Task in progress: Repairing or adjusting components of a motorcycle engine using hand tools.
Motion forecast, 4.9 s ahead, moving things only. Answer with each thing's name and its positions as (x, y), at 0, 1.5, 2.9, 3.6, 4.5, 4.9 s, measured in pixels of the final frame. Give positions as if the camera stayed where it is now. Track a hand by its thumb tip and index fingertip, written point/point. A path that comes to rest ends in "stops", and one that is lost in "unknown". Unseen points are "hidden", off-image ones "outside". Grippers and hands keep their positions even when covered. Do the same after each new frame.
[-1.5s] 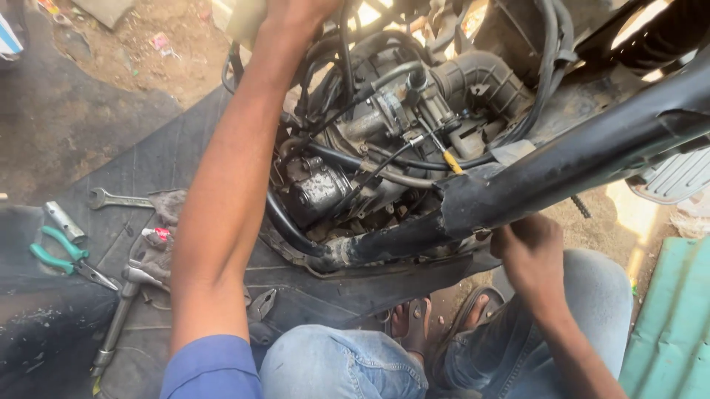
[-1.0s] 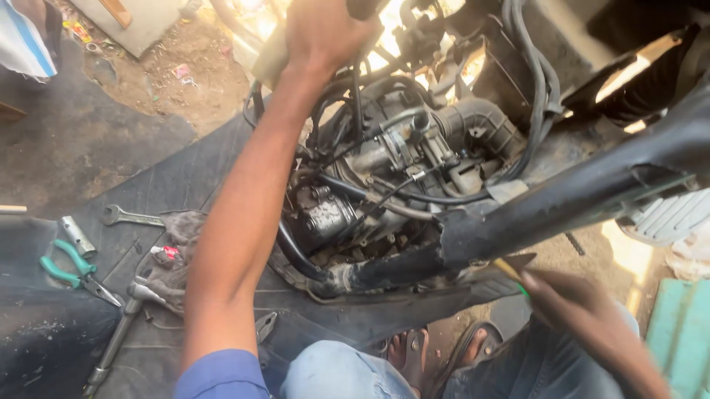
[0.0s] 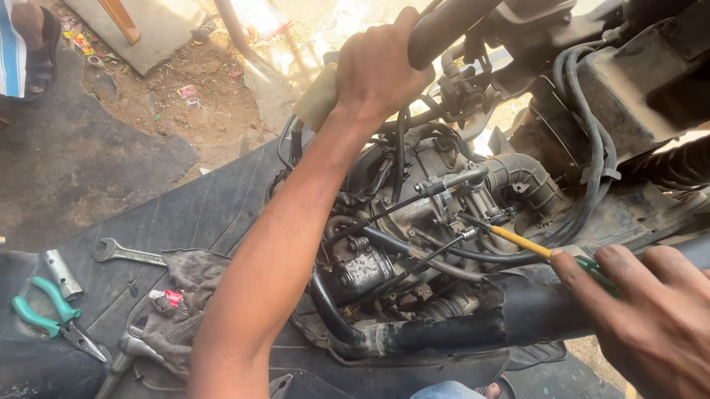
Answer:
green-handled screwdriver with yellow shaft: (546, 254) (540, 263) (545, 267) (531, 260) (539, 269) (535, 265)
left hand: (421, 61)/(410, 31) (418, 60)/(409, 32) (415, 61)/(410, 24) (415, 62)/(414, 14) (414, 57)/(410, 22) (413, 59)/(405, 28)
right hand: (602, 309)/(559, 250) (591, 315)/(574, 271) (572, 310)/(587, 282) (581, 333)/(578, 304) (570, 324)/(580, 309) (567, 314)/(576, 271)

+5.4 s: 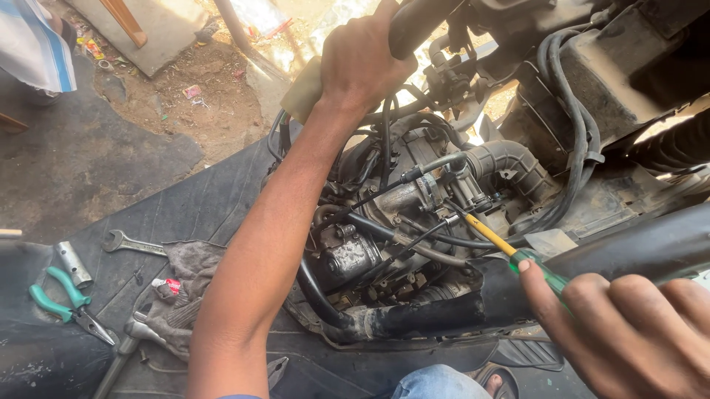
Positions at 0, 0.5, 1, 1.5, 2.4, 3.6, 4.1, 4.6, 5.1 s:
right hand: (588, 311)/(553, 270) (560, 311)/(566, 274) (593, 312)/(560, 276) (550, 302)/(570, 265) (590, 311)/(553, 279) (549, 300)/(557, 267) (556, 303)/(557, 271) (555, 310)/(552, 273) (547, 302)/(567, 264)

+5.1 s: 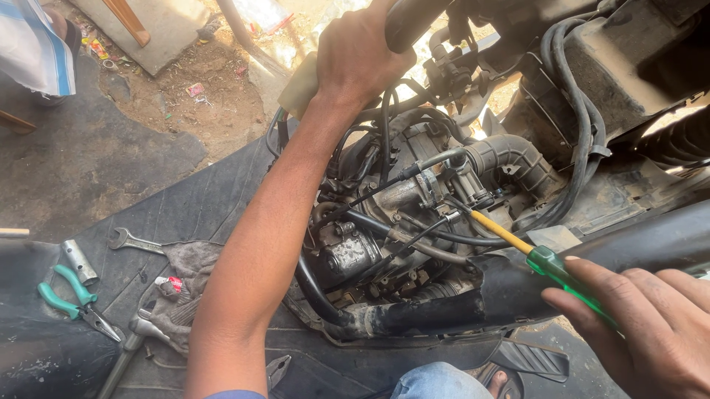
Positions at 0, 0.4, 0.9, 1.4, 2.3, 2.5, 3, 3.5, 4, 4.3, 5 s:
left hand: (401, 46)/(399, 0) (402, 46)/(396, 12) (402, 46)/(395, 14) (401, 47)/(395, 16) (401, 47)/(393, 22) (401, 47)/(393, 22) (401, 47)/(402, 12) (400, 47)/(398, 17) (398, 49)/(392, 25) stops
right hand: (554, 301)/(575, 261) (564, 300)/(561, 269) (585, 305)/(557, 273) (576, 304)/(552, 276) (571, 304)/(564, 293) (566, 305)/(564, 291) (565, 304)/(563, 286) (558, 306)/(561, 283) (552, 300)/(562, 276) (560, 301)/(562, 284) (570, 319)/(570, 279)

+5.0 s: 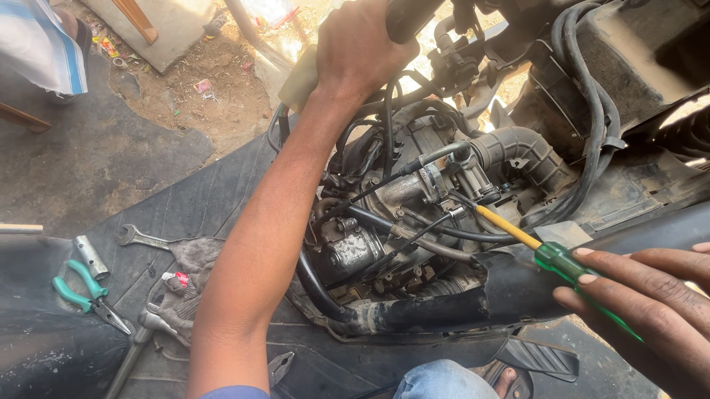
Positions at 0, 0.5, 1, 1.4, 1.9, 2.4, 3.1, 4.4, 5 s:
green-handled screwdriver with yellow shaft: (536, 245) (534, 244) (530, 247) (525, 247) (526, 247) (524, 246) (521, 245) (548, 227) (540, 237)
left hand: (402, 35)/(398, 5) (403, 35)/(396, 3) (402, 36)/(396, 8) (402, 35)/(396, 7) (402, 36)/(397, 7) (399, 36)/(396, 3) (397, 35)/(393, 9) (395, 26)/(382, 36) (406, 38)/(388, 26)
right hand: (581, 318)/(581, 277) (565, 292)/(587, 277) (557, 305)/(582, 298) (572, 320)/(565, 307) (571, 318)/(567, 298) (567, 321)/(568, 296) (568, 327)/(576, 287) (578, 278)/(577, 260) (577, 287)/(583, 281)

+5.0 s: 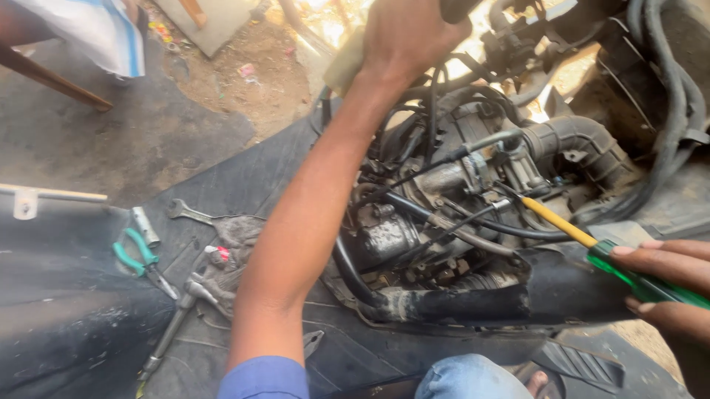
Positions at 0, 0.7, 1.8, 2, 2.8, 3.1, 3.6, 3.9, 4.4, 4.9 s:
green-handled screwdriver with yellow shaft: (589, 243) (583, 249) (578, 250) (577, 249) (579, 249) (579, 251) (566, 334) (561, 363) (557, 395) outside
right hand: (627, 300)/(637, 294) (626, 324)/(633, 309) (625, 312)/(648, 277) (612, 320)/(644, 291) (615, 324)/(625, 301) (613, 325)/(623, 300) unknown

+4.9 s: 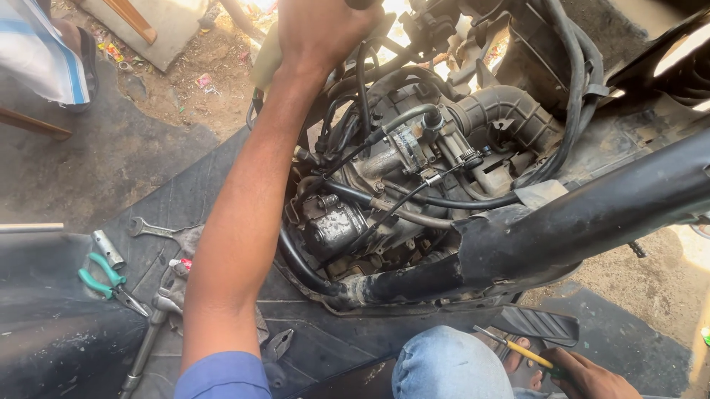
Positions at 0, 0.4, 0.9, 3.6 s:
green-handled screwdriver with yellow shaft: (545, 362) (556, 350) (627, 304) (501, 339)
left hand: outside/(351, 4) outside/(346, 0) (362, 64)/(324, 0) (488, 272)/(472, 266)
right hand: (557, 380)/(550, 346) (569, 374)/(559, 341) (612, 333)/(607, 330) (532, 359)/(513, 335)

